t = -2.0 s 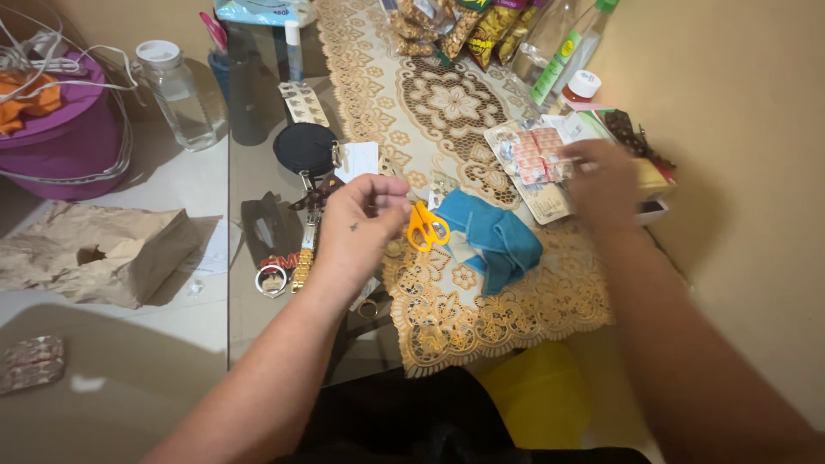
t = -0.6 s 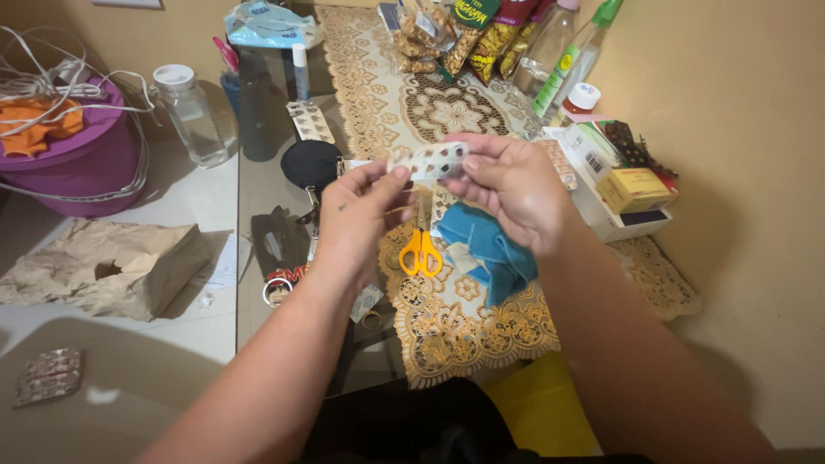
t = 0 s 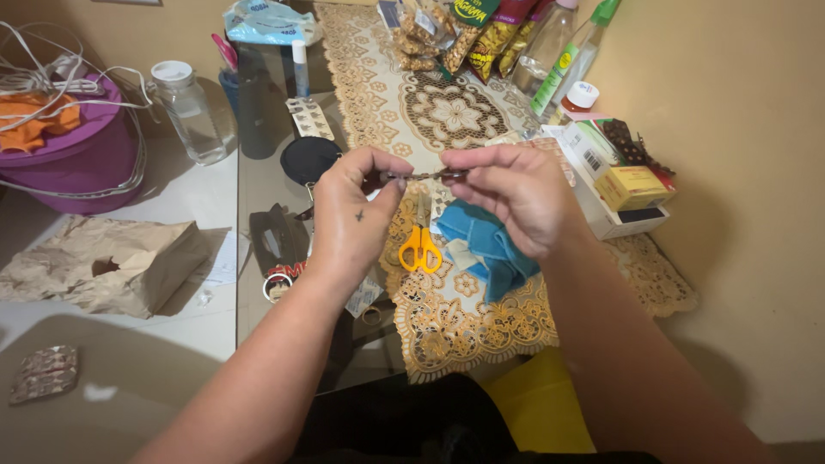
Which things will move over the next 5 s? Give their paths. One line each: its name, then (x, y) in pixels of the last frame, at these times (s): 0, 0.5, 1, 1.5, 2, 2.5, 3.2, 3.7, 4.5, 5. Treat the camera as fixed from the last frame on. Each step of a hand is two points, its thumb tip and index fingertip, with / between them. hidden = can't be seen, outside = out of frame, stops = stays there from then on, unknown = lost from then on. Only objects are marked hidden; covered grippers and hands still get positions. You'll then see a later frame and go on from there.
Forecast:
yellow-handled scissors: (420, 244) (420, 244) (420, 244) (421, 254) (421, 262) (425, 242) (398, 267) (404, 272) (441, 272) (442, 274)
brown blister strip with silver back: (423, 175) (440, 166) (406, 204) (363, 212) (353, 212) (346, 204) (360, 204) (367, 206) (397, 220) (409, 221)
left hand: (399, 182)/(403, 169) (401, 189)/(409, 179) (403, 200)/(384, 184) (358, 201)/(346, 201) (359, 219)/(356, 198) (354, 219)/(351, 200) (362, 216)/(361, 192) (366, 217)/(363, 192) (369, 238)/(379, 214) (377, 229)/(379, 206)
right hand: (474, 170)/(458, 156) (476, 166)/(468, 153) (440, 212)/(428, 196) (396, 241)/(397, 242) (436, 282)/(454, 273) (435, 273)/(436, 273) (417, 273)/(414, 299) (412, 290)/(413, 303) (468, 286)/(467, 300) (467, 288)/(467, 304)

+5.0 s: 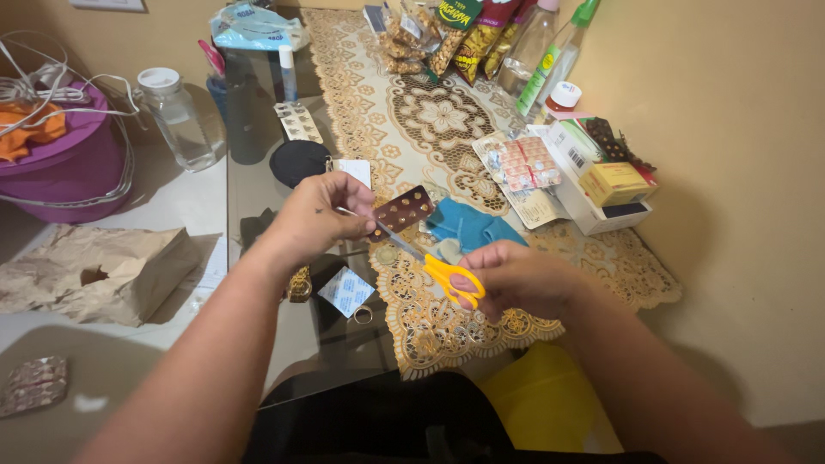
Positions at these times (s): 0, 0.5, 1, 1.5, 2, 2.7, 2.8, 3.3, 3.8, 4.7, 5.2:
yellow-handled scissors: (434, 267) (433, 260) (435, 276) (435, 276) (435, 276) (435, 276) (435, 276) (433, 275) (456, 278) (427, 257) (430, 255)
brown blister strip with silver back: (401, 213) (400, 205) (408, 206) (419, 201) (358, 202) (400, 232) (407, 228) (364, 254) hidden hidden hidden
wide silver blister pack: (434, 209) (434, 209) (434, 209) (434, 209) (434, 209) (422, 166) (416, 170) (376, 203) (373, 207) (387, 199) (389, 198)
left hand: (370, 225)/(371, 203) (369, 218)/(363, 195) (389, 220)/(380, 206) (401, 217)/(395, 207) (333, 190)/(333, 182) (373, 196)/(380, 202) (387, 191)/(388, 203) (377, 214)/(368, 200) (365, 206)/(353, 190) (369, 197)/(363, 187) (371, 195)/(361, 182)
right hand: (460, 279)/(460, 295) (449, 287)/(456, 290) (424, 237)/(427, 246) (622, 158)/(621, 161) (456, 184)/(468, 181) (445, 155)/(442, 154) (439, 167)/(437, 166) (446, 295)/(459, 271) (473, 290)/(468, 286) (434, 266)/(417, 280) (433, 277)/(419, 279)

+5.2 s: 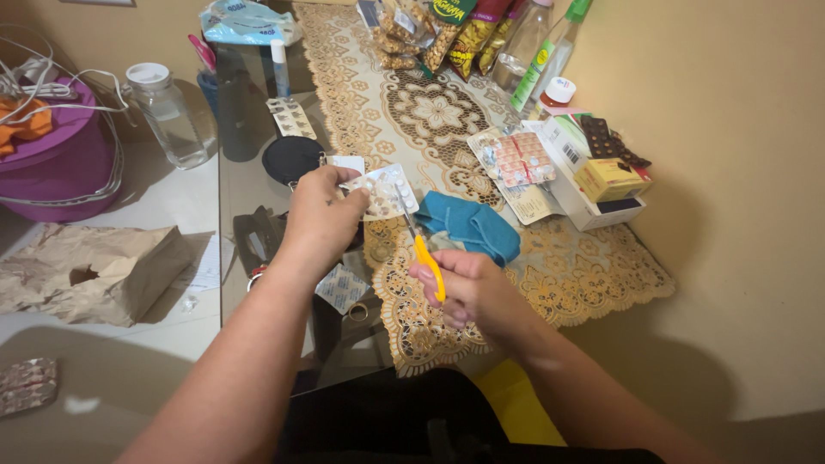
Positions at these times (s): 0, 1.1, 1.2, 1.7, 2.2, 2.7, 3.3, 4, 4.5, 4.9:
yellow-handled scissors: (423, 251) (456, 266) (459, 266) (464, 267) (463, 267) (452, 269) (454, 278) stops
brown blister strip with silver back: hidden hidden hidden hidden hidden hidden (364, 274) (368, 243) (287, 196) (243, 224)
wide silver blister pack: (382, 193) (378, 220) (382, 219) (386, 221) (387, 221) (354, 195) (393, 237) (392, 200) (309, 158) (235, 184)
left hand: (363, 191)/(354, 178) (373, 208)/(388, 192) (376, 208)/(394, 194) (378, 208)/(397, 195) (380, 210)/(397, 198) (341, 189)/(339, 172) (402, 214)/(395, 222) (396, 197)/(407, 205) (314, 143)/(328, 154) (216, 192)/(221, 182)
right hand: (426, 273)/(412, 276) (473, 276)/(453, 287) (475, 277)/(455, 287) (476, 281)/(455, 289) (473, 289)/(456, 292) (469, 286)/(471, 263) (412, 225)/(412, 233) (430, 202)/(431, 196) (610, 149)/(611, 145) (623, 148)/(629, 143)

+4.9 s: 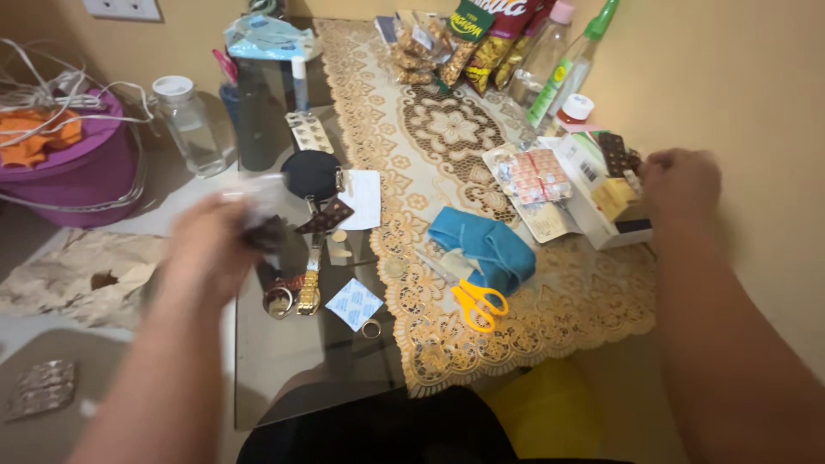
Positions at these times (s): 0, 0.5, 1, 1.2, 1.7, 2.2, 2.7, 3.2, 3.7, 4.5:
brown blister strip with silver back: (264, 236) (232, 286) (193, 346) stops
wide silver blister pack: (259, 197) (32, 257) (66, 351) stops
brown blister strip with silver back: (326, 217) (326, 217) (334, 215) (328, 212) (378, 212) (395, 209) (419, 208) (416, 205) (416, 232) (422, 240)
left hand: (239, 203)/(243, 194) (70, 261)/outside (335, 233)/(322, 211) (321, 230)/(317, 209) (371, 225)/(375, 217) (392, 227)/(389, 221) (404, 224)/(409, 206) (398, 219)/(408, 216) (424, 218)/(419, 222) (430, 222)/(430, 231)
right hand: (641, 167)/(647, 163) (444, 220)/(438, 212) (347, 303)/(354, 273) (365, 281)/(370, 261) (422, 204)/(412, 190) (434, 212)/(428, 204) (444, 200)/(449, 199) (454, 197)/(446, 185) (439, 221)/(435, 214) (452, 225)/(442, 220)

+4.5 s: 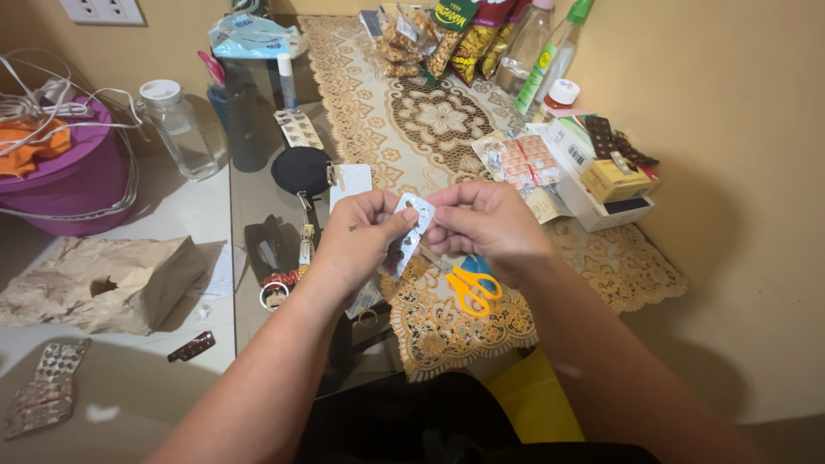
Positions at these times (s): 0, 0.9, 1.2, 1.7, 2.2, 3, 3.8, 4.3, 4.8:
yellow-handled scissors: (464, 284) (464, 284) (464, 284) (464, 284) (473, 292) (427, 271) (412, 268) (439, 271) (436, 264)
brown blister strip with silver back: (409, 229) (414, 233) (421, 223) (388, 215) (384, 206) (381, 194) (387, 189) (385, 194) (415, 205)
left hand: (416, 211)/(416, 220) (421, 216)/(422, 223) (415, 206)/(412, 218) (392, 226)/(387, 223) (379, 224)/(379, 211) (375, 211)/(369, 216) (391, 216)/(382, 218) (362, 211)/(361, 208) (383, 215)/(368, 201)
right hand: (438, 212)/(428, 209) (435, 216)/(433, 217) (435, 214)/(438, 211) (456, 257)/(455, 249) (497, 315)/(505, 303) (443, 293)/(439, 307) (417, 289)/(417, 301) (463, 284)/(460, 298) (456, 277)/(456, 293)

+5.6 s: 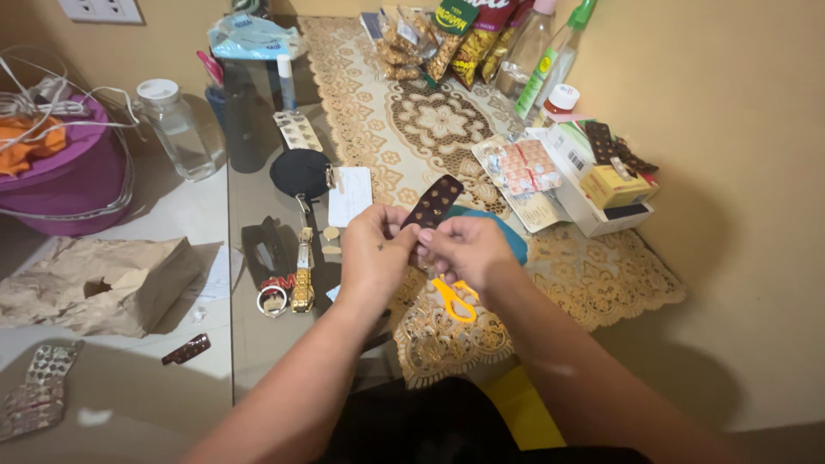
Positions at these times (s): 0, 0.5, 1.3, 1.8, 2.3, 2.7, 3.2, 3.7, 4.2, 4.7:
brown blister strip with silver back: (433, 205) (319, 149) (236, 274) (191, 342) stops
white blister pack: (298, 131) (298, 131) (298, 131) (298, 131) (298, 131) (298, 131) (328, 95) (331, 58) (348, 50) (379, 148)
small blue and white sachet: (358, 297) (358, 297) (358, 297) (353, 239) (356, 225) (371, 216) (371, 216) (371, 216) (371, 216) hidden
left hand: (413, 226)/(409, 224) (300, 169)/(294, 166) (265, 248)/(253, 233) (319, 266)/(286, 231) (333, 264)/(308, 229) (341, 260)/(309, 231) (304, 170)/(301, 173) (330, 83)/(365, 91) (354, 72)/(386, 81) (363, 154)/(373, 165)
right hand: (422, 234)/(426, 247) (634, 132)/(642, 132) (356, 246)/(345, 241) (364, 244)/(356, 230) (366, 231)/(360, 206) (318, 127)/(329, 133) (333, 111)/(333, 117) (347, 74)/(341, 78) (366, 74)/(361, 73) (418, 187)/(432, 191)

